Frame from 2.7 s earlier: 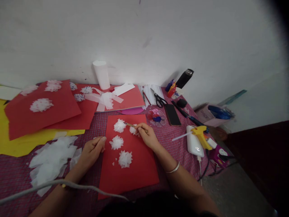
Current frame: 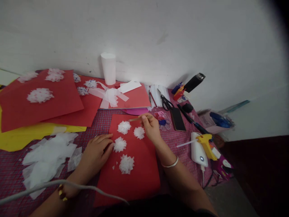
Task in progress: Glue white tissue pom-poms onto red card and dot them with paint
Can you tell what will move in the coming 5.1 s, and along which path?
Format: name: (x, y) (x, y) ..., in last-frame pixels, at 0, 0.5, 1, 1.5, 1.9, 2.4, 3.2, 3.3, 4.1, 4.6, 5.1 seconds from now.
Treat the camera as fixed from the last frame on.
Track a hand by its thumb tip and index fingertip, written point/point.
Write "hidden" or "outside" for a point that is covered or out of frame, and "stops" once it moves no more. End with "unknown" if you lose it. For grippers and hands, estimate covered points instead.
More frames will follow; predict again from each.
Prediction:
thin wooden paintbrush: (138, 119) (175, 117) (167, 122) (156, 123) (132, 125) (130, 126) (131, 128) (135, 125) (146, 123) (168, 120) (166, 120)
left hand: (112, 145)/(114, 145) (113, 144)/(113, 137) (112, 141)/(113, 135) stops
right hand: (142, 116)/(138, 119) (177, 113)/(171, 115) (171, 121)/(167, 121) (164, 121)/(159, 122) (136, 125)/(132, 124) (136, 125)/(133, 124) (137, 125)/(135, 125) (139, 124)/(137, 125) (152, 120)/(149, 121) (175, 116)/(171, 118) (172, 115)/(169, 117)

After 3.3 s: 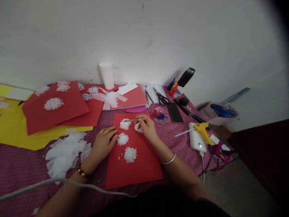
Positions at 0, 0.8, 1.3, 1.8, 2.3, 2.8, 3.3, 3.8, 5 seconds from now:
thin wooden paintbrush: (135, 120) (144, 117) (164, 113) (163, 114) (144, 118) (141, 120) (141, 121) (140, 119) (167, 113)
right hand: (138, 119)/(136, 120) (149, 114)/(147, 115) (170, 108)/(167, 111) (167, 109)/(166, 111) (148, 114)/(146, 117) (145, 116)/(143, 118) (143, 116)/(142, 119) (144, 116)/(142, 118) (173, 108)/(169, 110)

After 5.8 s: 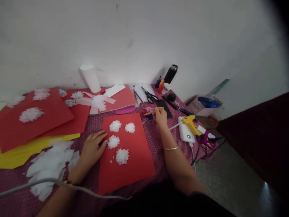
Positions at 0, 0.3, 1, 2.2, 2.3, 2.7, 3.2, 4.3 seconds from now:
thin wooden paintbrush: (152, 112) (132, 117) (125, 121) (126, 120) (127, 121) (125, 123) stops
right hand: (155, 107)/(154, 110) (138, 114)/(136, 115) (127, 120)/(125, 120) (130, 118)/(128, 119) (131, 118)/(129, 119) stops

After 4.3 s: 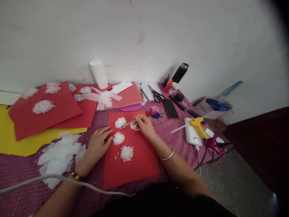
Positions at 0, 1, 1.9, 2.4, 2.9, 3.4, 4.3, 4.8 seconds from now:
thin wooden paintbrush: (132, 122) (159, 111) (133, 121) (136, 121) (134, 119) (136, 119) (136, 119) (134, 120)
right hand: (136, 117)/(135, 119) (164, 107)/(162, 109) (138, 117)/(136, 118) (139, 116)/(138, 119) (139, 116)/(137, 118) (140, 116)/(138, 117) (140, 116)/(138, 117) (136, 120)/(133, 120)

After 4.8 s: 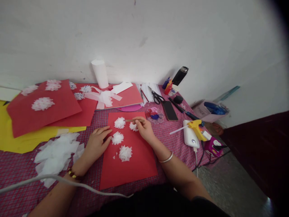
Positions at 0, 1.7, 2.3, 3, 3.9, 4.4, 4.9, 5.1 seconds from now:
thin wooden paintbrush: (133, 121) (163, 112) (156, 113) (131, 120) (133, 121) (142, 117) (152, 114) (156, 113)
right hand: (136, 121)/(133, 121) (167, 107)/(162, 110) (160, 109)/(158, 112) (135, 120)/(132, 120) (136, 119)/(133, 119) (146, 114)/(143, 115) unknown

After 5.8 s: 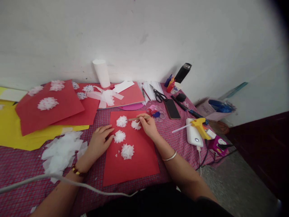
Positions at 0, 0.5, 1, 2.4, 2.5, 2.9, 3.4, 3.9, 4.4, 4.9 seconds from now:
thin wooden paintbrush: (136, 119) (135, 119) (138, 117) (160, 111) (160, 111) (158, 112) (134, 118) (129, 119) (129, 120) (125, 129)
left hand: (112, 135)/(115, 130) (112, 135)/(115, 130) (112, 134)/(115, 129) (112, 134)/(113, 129) (112, 134)/(113, 129) (112, 134)/(114, 129) (112, 134)/(114, 129) (113, 134)/(115, 130) (112, 134)/(114, 130) (129, 133)/(133, 133)
right hand: (139, 116)/(137, 117) (138, 117)/(136, 118) (140, 116)/(138, 116) (164, 107)/(161, 109) (165, 107)/(162, 110) (161, 108)/(158, 111) (137, 118)/(134, 118) (133, 121)/(129, 120) (132, 123)/(126, 121) (130, 142)/(123, 133)

